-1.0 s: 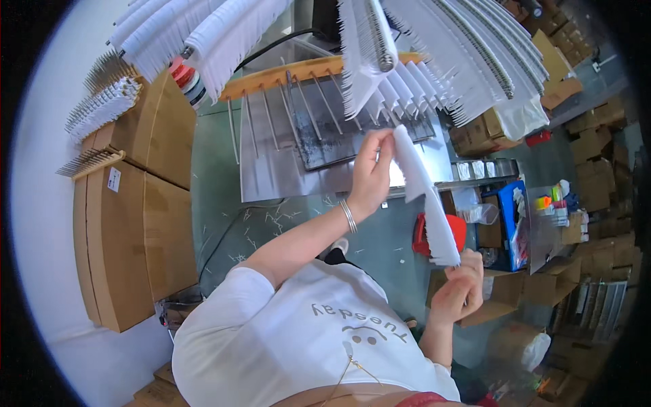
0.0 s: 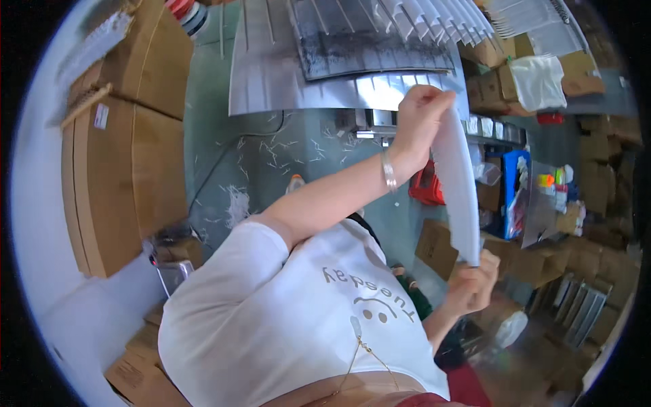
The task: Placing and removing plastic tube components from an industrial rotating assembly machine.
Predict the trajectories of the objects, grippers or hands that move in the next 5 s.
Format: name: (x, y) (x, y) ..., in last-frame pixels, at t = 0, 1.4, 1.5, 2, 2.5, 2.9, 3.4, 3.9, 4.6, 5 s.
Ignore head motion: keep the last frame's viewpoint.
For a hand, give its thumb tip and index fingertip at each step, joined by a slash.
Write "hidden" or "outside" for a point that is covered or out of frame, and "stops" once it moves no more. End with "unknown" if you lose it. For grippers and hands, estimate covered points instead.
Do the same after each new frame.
bunch of white plastic tube strips: (458, 183) (513, 223) (518, 212) (545, 144) (578, 76) (580, 51) (573, 20) (565, 8) outside outside
long metal transfer rod with clamp: (466, 185) (504, 224) (507, 212) (533, 144) (568, 70) (569, 40) (568, 9) outside hidden hidden
left hand: (450, 96)/(448, 100) (514, 217)/(504, 214) (513, 234)/(505, 231) (535, 172)/(531, 169) (545, 57)/(545, 50) (552, 23)/(556, 16) unknown
right hand: (467, 284)/(465, 270) (532, 184)/(528, 186) (537, 174)/(532, 175) (557, 124)/(554, 125) (589, 86)/(587, 82) (588, 70)/(585, 63) (581, 38)/(581, 33) (577, 29)/(577, 25) outside outside

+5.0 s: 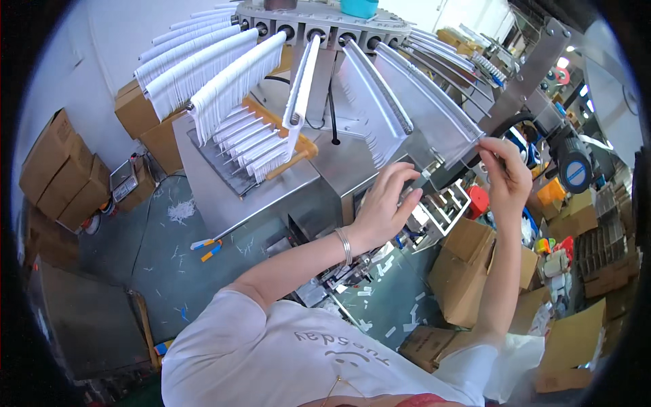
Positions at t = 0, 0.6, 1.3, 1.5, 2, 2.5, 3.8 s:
long metal transfer rod with clamp: (437, 90) (431, 87) (436, 90) (449, 103) (451, 108) (459, 126) (347, 261)
left hand: (417, 194)/(414, 176) (414, 205)/(414, 196) (488, 181)/(481, 141) (477, 191)/(475, 150) (446, 200)/(448, 190) (452, 178)/(440, 176) (388, 308)/(402, 289)
right hand: (492, 153)/(488, 142) (485, 152)/(480, 144) (490, 151)/(486, 140) (489, 154)/(487, 144) (490, 159)/(487, 148) (506, 189)/(499, 179) (399, 309)/(402, 296)

